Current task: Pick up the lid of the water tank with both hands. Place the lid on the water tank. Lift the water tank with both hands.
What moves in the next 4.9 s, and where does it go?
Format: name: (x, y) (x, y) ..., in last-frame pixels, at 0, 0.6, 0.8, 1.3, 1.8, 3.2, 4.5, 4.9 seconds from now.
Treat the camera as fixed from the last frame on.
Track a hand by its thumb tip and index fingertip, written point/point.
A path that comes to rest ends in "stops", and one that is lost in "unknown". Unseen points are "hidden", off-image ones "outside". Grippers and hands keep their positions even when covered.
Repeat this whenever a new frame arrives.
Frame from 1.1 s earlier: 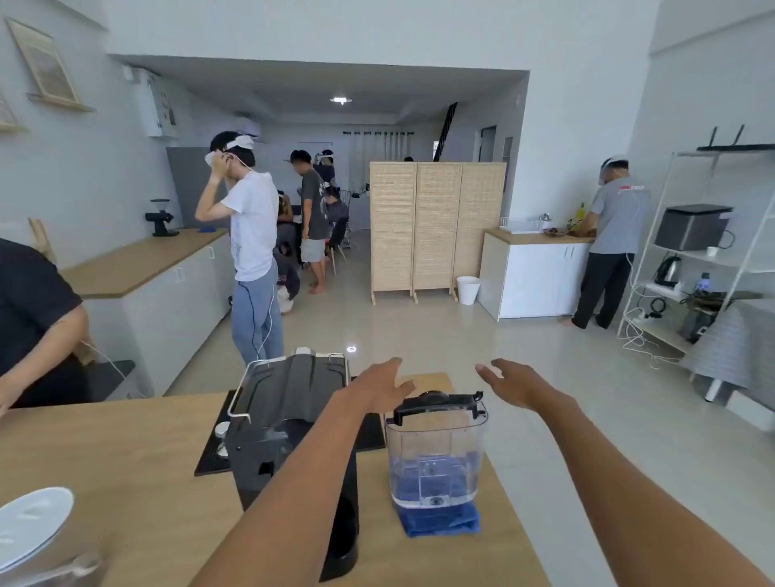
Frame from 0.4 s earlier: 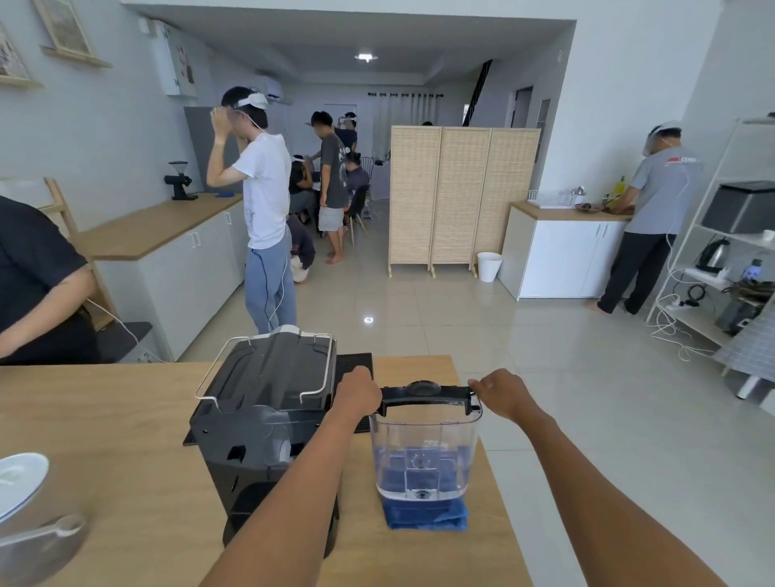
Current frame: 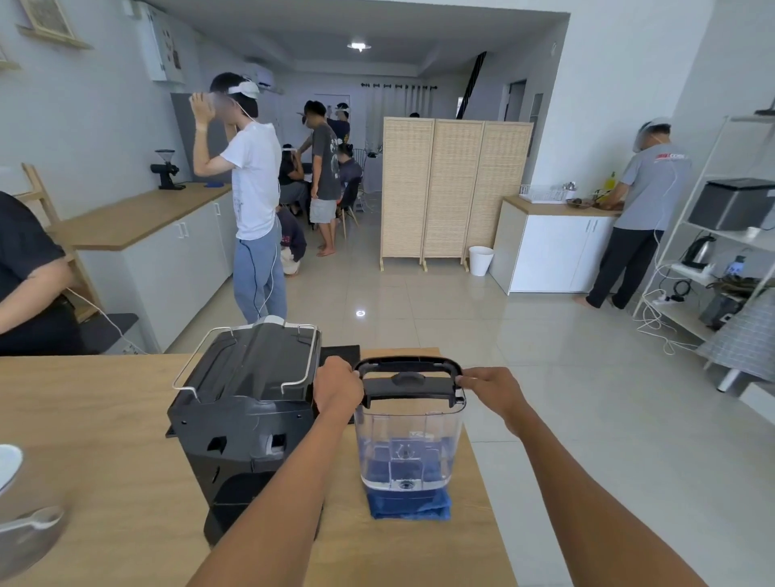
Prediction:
clear plastic water tank: (408, 443) (408, 443) (408, 443) (408, 443) (408, 443) (410, 446) (414, 444) (406, 461)
black water tank lid: (409, 385) (409, 391) (410, 393) (410, 396) (408, 401) (414, 392) (416, 387) (404, 399)
left hand: (353, 375)/(354, 385) (369, 360)/(372, 358) (372, 359)/(366, 380) (375, 371)/(376, 374) (375, 397)/(377, 383) (391, 408)/(376, 374) (396, 441)/(369, 369) (379, 459)/(346, 378)
right hand: (458, 382)/(456, 381) (464, 391)/(462, 379) (464, 393)/(463, 380) (461, 367)/(454, 376) (452, 405)/(453, 392) (438, 412)/(444, 376) (438, 444)/(460, 372) (433, 462)/(456, 377)

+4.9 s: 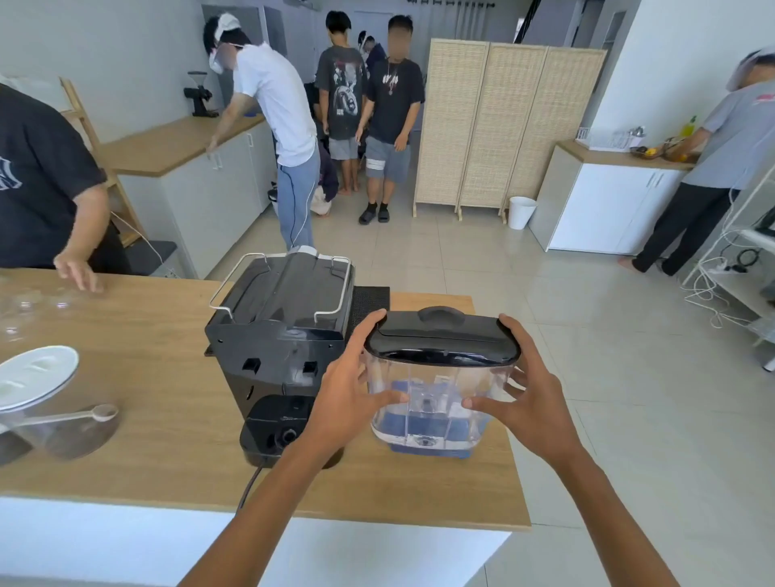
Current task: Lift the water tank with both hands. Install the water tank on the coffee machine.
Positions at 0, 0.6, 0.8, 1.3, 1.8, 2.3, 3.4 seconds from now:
clear plastic water tank: (435, 401) (313, 416) (275, 414) (248, 401) (247, 393) (250, 400) (253, 406)
black water tank lid: (442, 338) (327, 348) (291, 345) (268, 336) (269, 335) (270, 347) (269, 349)
left hand: (410, 395)/(382, 312) (287, 408)/(251, 325) (251, 406)/(209, 323) (228, 385)/(179, 313) (231, 375)/(186, 313) (232, 385)/(195, 327) (233, 393)/(190, 337)
right hand: (465, 403)/(498, 322) (356, 415)/(396, 322) (322, 413)/(362, 322) (298, 396)/(347, 318) (289, 388)/(345, 319) (284, 396)/(342, 328) (289, 402)/(345, 339)

